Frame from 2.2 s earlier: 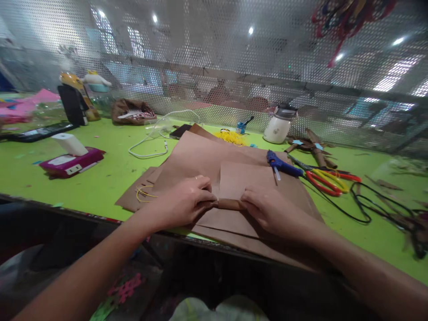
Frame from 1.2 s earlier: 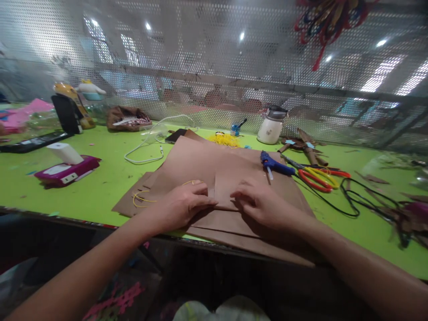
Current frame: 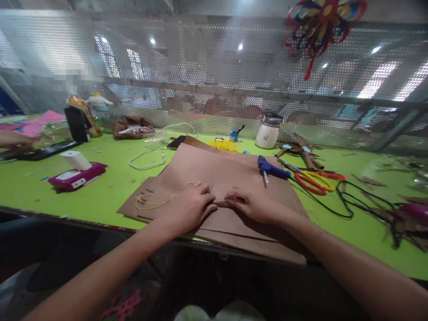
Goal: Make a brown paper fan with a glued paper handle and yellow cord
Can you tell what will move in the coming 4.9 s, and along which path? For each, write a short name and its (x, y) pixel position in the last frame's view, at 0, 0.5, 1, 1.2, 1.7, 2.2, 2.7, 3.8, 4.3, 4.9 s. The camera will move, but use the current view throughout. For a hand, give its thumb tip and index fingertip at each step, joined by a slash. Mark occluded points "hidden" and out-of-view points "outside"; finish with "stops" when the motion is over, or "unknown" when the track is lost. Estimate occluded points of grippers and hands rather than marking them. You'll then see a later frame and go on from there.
rolled brown paper fan handle with yellow cord: (221, 202) (222, 200) (224, 200) (225, 199) (230, 198) (231, 204) stops
left hand: (217, 206)/(214, 205) (217, 202)/(218, 203) (219, 200)/(218, 200) (218, 199)/(218, 198) (217, 196)/(216, 200) (215, 200)/(214, 206) (213, 200)/(212, 204) (213, 203)/(214, 204) (213, 199)/(217, 200) (216, 200)/(217, 205)
right hand: (229, 202)/(225, 205) (230, 199)/(225, 198) (236, 204)/(231, 199) (237, 204)/(231, 200) (250, 199)/(248, 202) (255, 208)/(257, 214) (255, 204)/(258, 210) (255, 204)/(249, 204) stops

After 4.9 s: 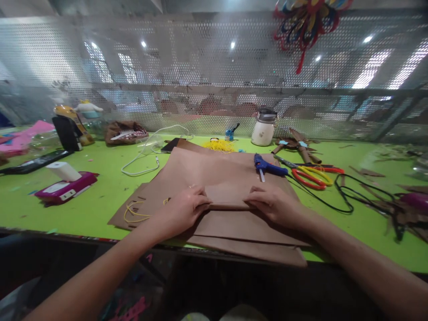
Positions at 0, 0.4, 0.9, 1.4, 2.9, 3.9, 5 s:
left hand: (210, 204)/(213, 209) (211, 200)/(213, 203) (209, 204)/(212, 201) (213, 204)/(212, 204) (212, 199)/(215, 198) (211, 201)/(214, 203) (209, 203)/(207, 204)
right hand: (251, 204)/(245, 207) (249, 205)/(246, 211) (248, 201)/(244, 204) (250, 201)/(245, 206) (240, 278)/(228, 223) (251, 206)/(248, 207) (248, 196)/(251, 204)

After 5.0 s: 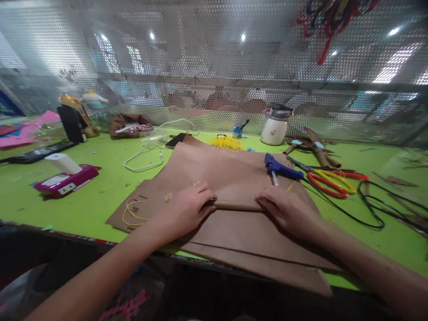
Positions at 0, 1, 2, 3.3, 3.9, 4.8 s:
rolled brown paper fan handle with yellow cord: (232, 206) (235, 203) (227, 201) (226, 158) (230, 164) (230, 171)
left hand: (216, 207)/(213, 207) (220, 202)/(217, 204) (216, 199)/(214, 203) (248, 161)/(249, 170) (236, 160)/(243, 166) (218, 153)/(223, 155)
right hand: (260, 201)/(262, 210) (258, 202)/(256, 205) (253, 207)/(247, 206) (259, 192)/(246, 167) (246, 197)/(249, 169) (247, 196)/(253, 207)

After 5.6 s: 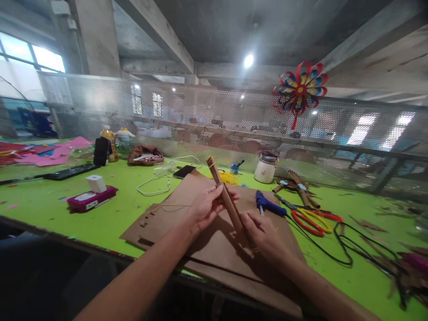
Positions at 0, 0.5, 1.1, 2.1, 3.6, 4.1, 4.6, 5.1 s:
rolled brown paper fan handle with yellow cord: (229, 204) (236, 214) (228, 214) (234, 219) (237, 221) stops
left hand: (224, 187)/(229, 190) (232, 193)/(240, 197) (225, 189)/(231, 194) (232, 191)/(240, 198) (238, 199)/(236, 197) (233, 198)/(231, 196) (235, 199)/(234, 200) (235, 199)/(234, 199)
right hand: (241, 217)/(240, 228) (239, 222)/(235, 232) (235, 251)/(244, 265) (251, 211)/(253, 225) (234, 232)/(233, 239) (259, 242)/(266, 249) unknown

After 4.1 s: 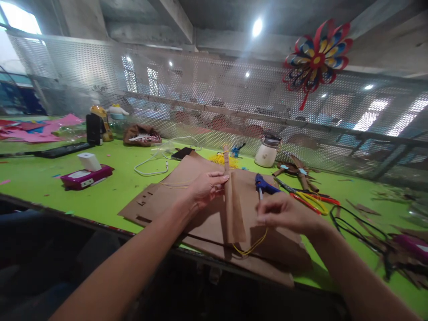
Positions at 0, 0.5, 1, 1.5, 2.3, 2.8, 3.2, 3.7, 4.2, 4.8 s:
blue hot glue gun: (263, 185) (266, 182) (268, 181) (279, 169) (265, 176) (267, 175) (268, 175) (268, 178) (271, 174) (270, 176)

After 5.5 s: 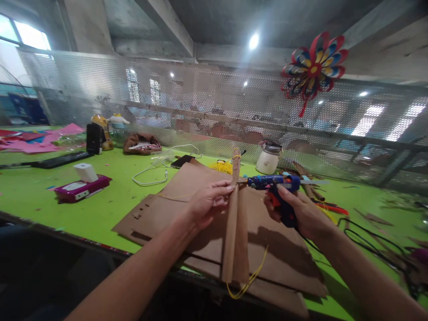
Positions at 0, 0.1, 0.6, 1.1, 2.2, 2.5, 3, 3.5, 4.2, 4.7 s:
blue hot glue gun: (277, 186) (277, 187) (275, 192) (275, 193) (273, 198) (274, 201) (274, 198) (275, 194) (275, 211) (274, 191)
right hand: (277, 188)/(271, 201) (277, 189)/(270, 202) (274, 197)/(272, 213) (274, 200)/(272, 215) (273, 205)/(272, 222) (273, 207)/(272, 224) (275, 207)/(274, 223) (274, 202)/(278, 219) (278, 222)/(281, 237) (271, 197)/(271, 212)

